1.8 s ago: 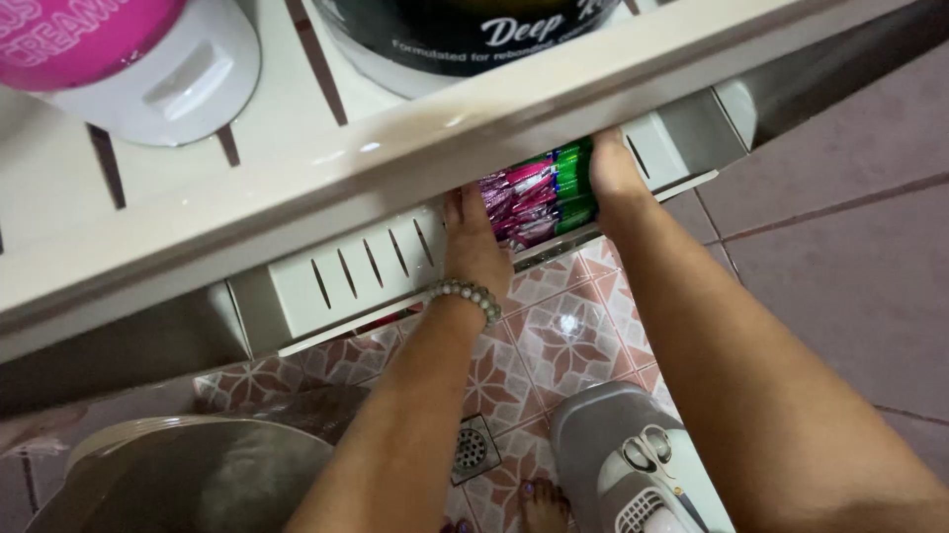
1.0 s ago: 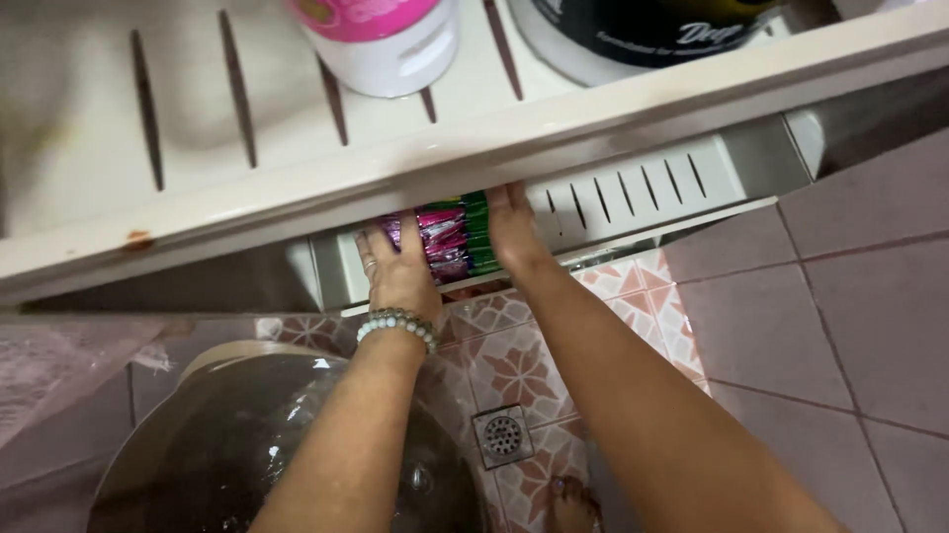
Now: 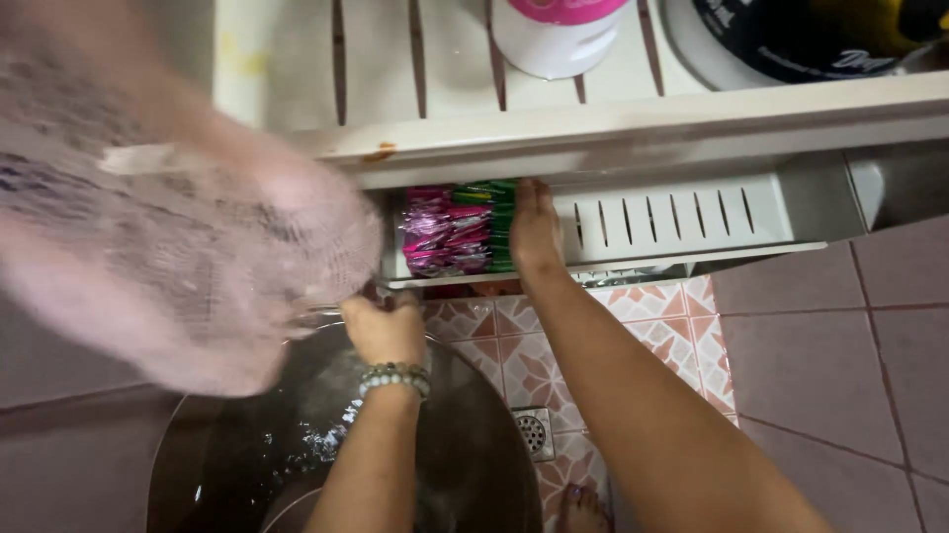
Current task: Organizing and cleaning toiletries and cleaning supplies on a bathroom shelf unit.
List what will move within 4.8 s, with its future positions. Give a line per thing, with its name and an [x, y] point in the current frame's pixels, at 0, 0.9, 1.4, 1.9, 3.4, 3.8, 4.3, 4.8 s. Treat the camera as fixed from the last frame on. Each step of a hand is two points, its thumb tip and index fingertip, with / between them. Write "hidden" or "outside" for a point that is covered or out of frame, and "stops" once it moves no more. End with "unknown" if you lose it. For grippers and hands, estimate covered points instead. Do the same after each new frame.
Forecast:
bunch of pink and green sachets: [457, 230] [475, 274] stops
left hand: [400, 296]/[371, 298] [472, 344]/[398, 315] [654, 467]/[637, 425] [625, 506]/[618, 475] outside outside [715, 433]/[671, 426] [811, 448]/[738, 435]
right hand: [530, 177]/[538, 176] [734, 330]/[734, 313] [677, 487]/[676, 472] outside outside outside outside/[915, 519] [883, 531]/[926, 489]

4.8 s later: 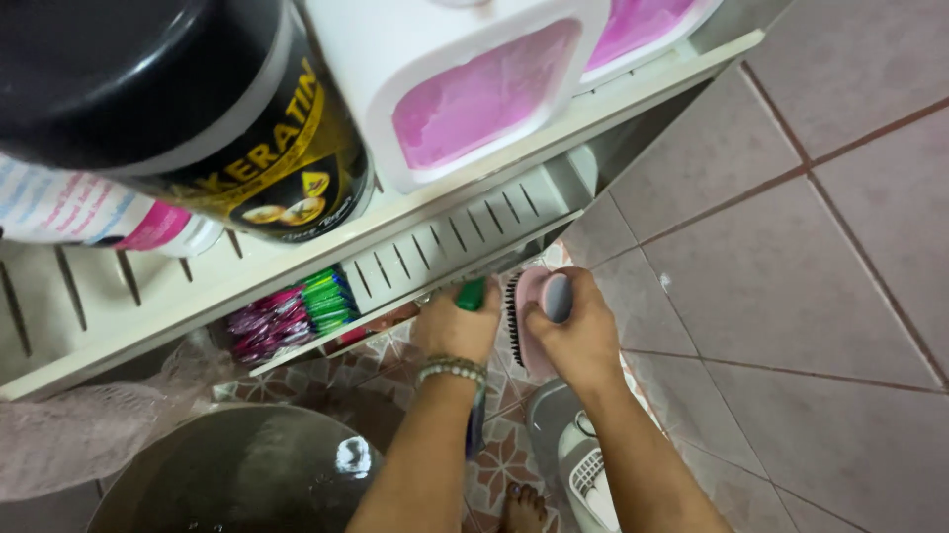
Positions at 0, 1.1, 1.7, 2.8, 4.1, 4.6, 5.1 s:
spray bottle with green trigger: [470, 361] [356, 380] [335, 357] [331, 344] [337, 337] [352, 339] [351, 343]
pink scrub brush with grey handle: [535, 317] [479, 194] [385, 266] [456, 190] [483, 215] [522, 224] [530, 230]
left hand: [493, 279]/[468, 296] [349, 316]/[333, 316] [360, 318]/[350, 319] [366, 309]/[345, 304] [383, 302]/[361, 297] [385, 306]/[361, 294] [382, 302]/[358, 289]
right hand: [531, 307]/[557, 273] [474, 209]/[494, 170] [364, 257]/[381, 244] [465, 195]/[466, 169] [482, 217]/[492, 197] [508, 240]/[533, 215] [511, 241]/[536, 234]

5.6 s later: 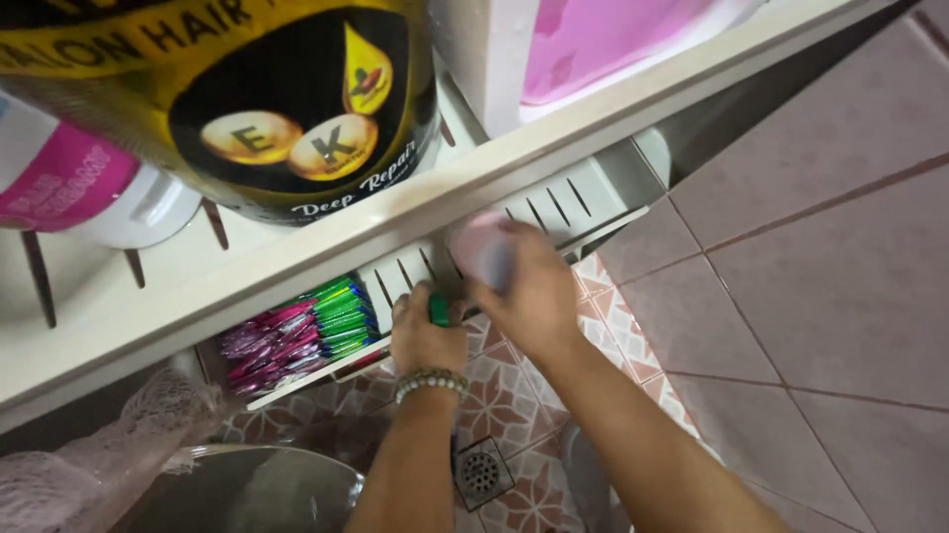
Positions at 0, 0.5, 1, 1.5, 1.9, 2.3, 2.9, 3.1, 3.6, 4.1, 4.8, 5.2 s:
pink scrub brush with grey handle: [483, 249] [590, 208] [602, 224] [628, 220] [619, 224] [576, 227] [573, 223] [497, 254] [541, 213] [559, 199] [532, 219] [555, 207]
left hand: [458, 309]/[430, 286] [463, 305]/[434, 290] [471, 306]/[441, 285] [477, 312]/[447, 294] stops
right hand: [476, 279]/[506, 236] [560, 177]/[571, 173] [586, 202]/[588, 193] [619, 196]/[637, 165] [621, 196]/[643, 176] [539, 192]/[562, 165] [544, 213]/[539, 189] [475, 241]/[468, 217] [527, 216]/[536, 204] [538, 203]/[560, 202] [503, 216]/[537, 205] [532, 217]/[535, 190]

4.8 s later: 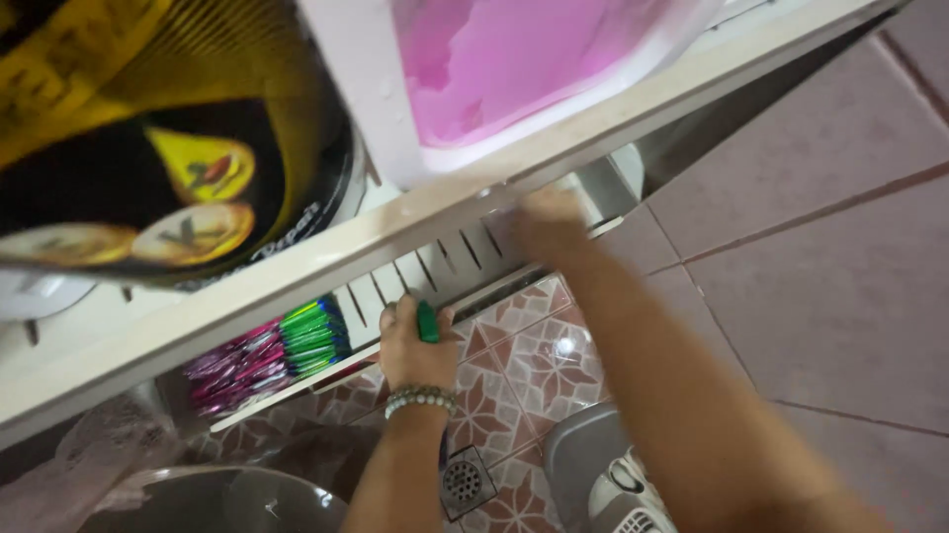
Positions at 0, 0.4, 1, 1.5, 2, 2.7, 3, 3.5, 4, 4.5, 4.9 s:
spray bottle with green trigger: [434, 369] [436, 363] [438, 361] [437, 360] [441, 355] [454, 348] [449, 346] [444, 343] [452, 346] [452, 344] [443, 346]
pink scrub brush with grey handle: [522, 225] [545, 213] [514, 231] [467, 252] [588, 301] [492, 305] [550, 264] [560, 262] [527, 284] [500, 303] [550, 277]
left hand: [449, 313]/[422, 305] [452, 309]/[424, 301] [451, 306]/[424, 301] [453, 307]/[427, 289] [457, 292]/[431, 288] [473, 294]/[448, 285] [467, 292]/[440, 281] [462, 292]/[437, 281] [470, 290]/[443, 282] [469, 291]/[443, 282] [464, 296]/[438, 286]
right hand: [492, 222]/[527, 211] [522, 224]/[526, 195] [505, 230]/[515, 221] [450, 252]/[459, 217] [600, 295]/[607, 285] [479, 281]/[471, 285] [540, 230]/[527, 223] [552, 233]/[535, 228] [474, 286]/[468, 277] [488, 275]/[474, 276] [544, 250]/[530, 249]

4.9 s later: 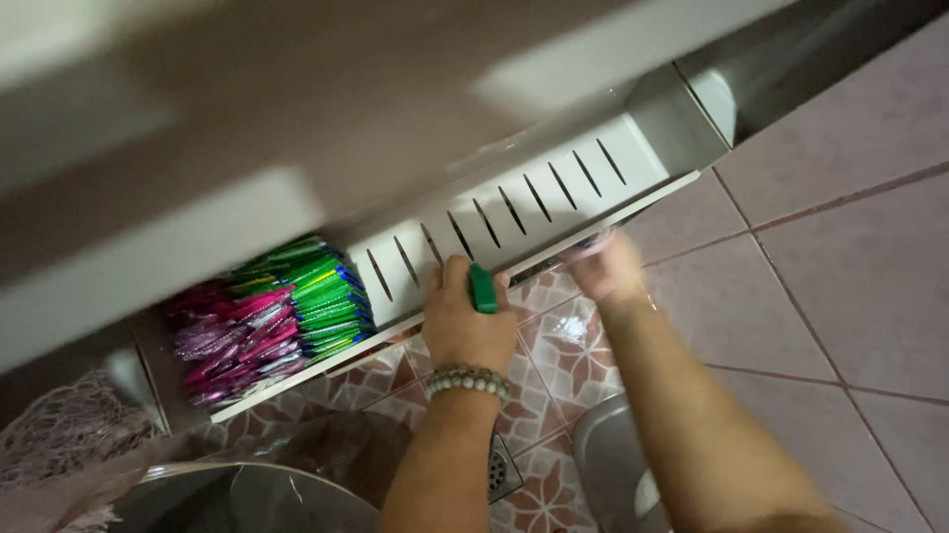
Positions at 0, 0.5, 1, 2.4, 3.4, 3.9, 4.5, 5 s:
spray bottle with green trigger: [483, 339] [488, 343] [490, 340] [458, 392] [429, 399] [445, 426] outside outside
pink scrub brush with grey handle: [590, 247] hidden hidden [621, 200] [417, 273] [606, 171] outside outside
left hand: [504, 279]/[474, 268] [508, 280]/[477, 273] [505, 281]/[474, 274] [460, 313]/[436, 312] [435, 333]/[418, 330] [446, 347]/[431, 332] outside outside
right hand: [583, 218]/[566, 216] [499, 274]/[486, 271] [493, 280]/[486, 269] [623, 207]/[624, 173] [453, 266]/[455, 243] [626, 197]/[628, 144] outside outside

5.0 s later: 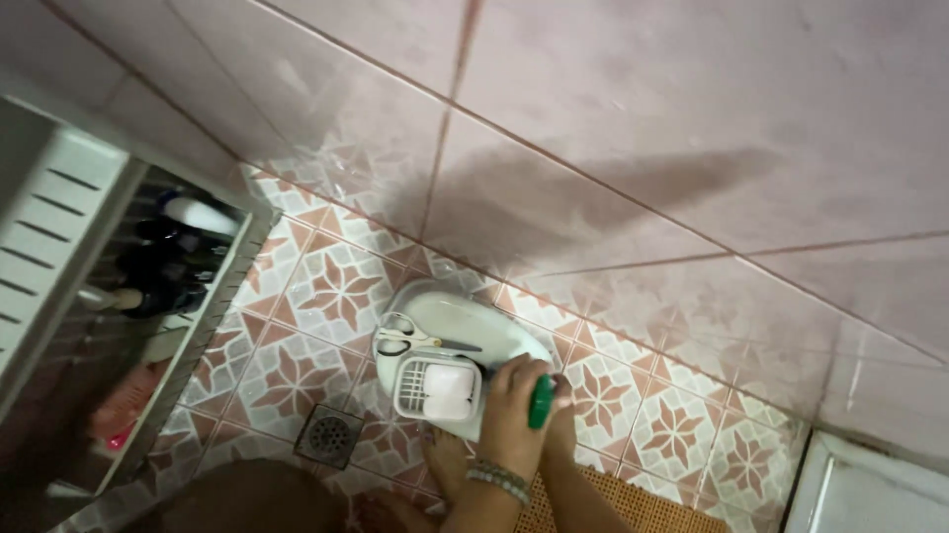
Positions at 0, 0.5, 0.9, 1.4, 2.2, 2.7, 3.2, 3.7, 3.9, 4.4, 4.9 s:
spray bottle with green trigger: [529, 406] [518, 390] [472, 452] hidden hidden hidden hidden hidden hidden hidden hidden
translucent water dipper: outside outside outside outside outside outside [219, 361] [153, 278] [102, 313] [122, 289] [153, 255]
left hand: [568, 403]/[546, 364] [552, 426]/[514, 347] [485, 463]/[429, 382] outside outside outside outside outside outside outside outside
right hand: [531, 405]/[537, 377] [578, 343]/[601, 323] [384, 324]/[378, 304] outside outside outside outside/[0, 465] outside outside unknown

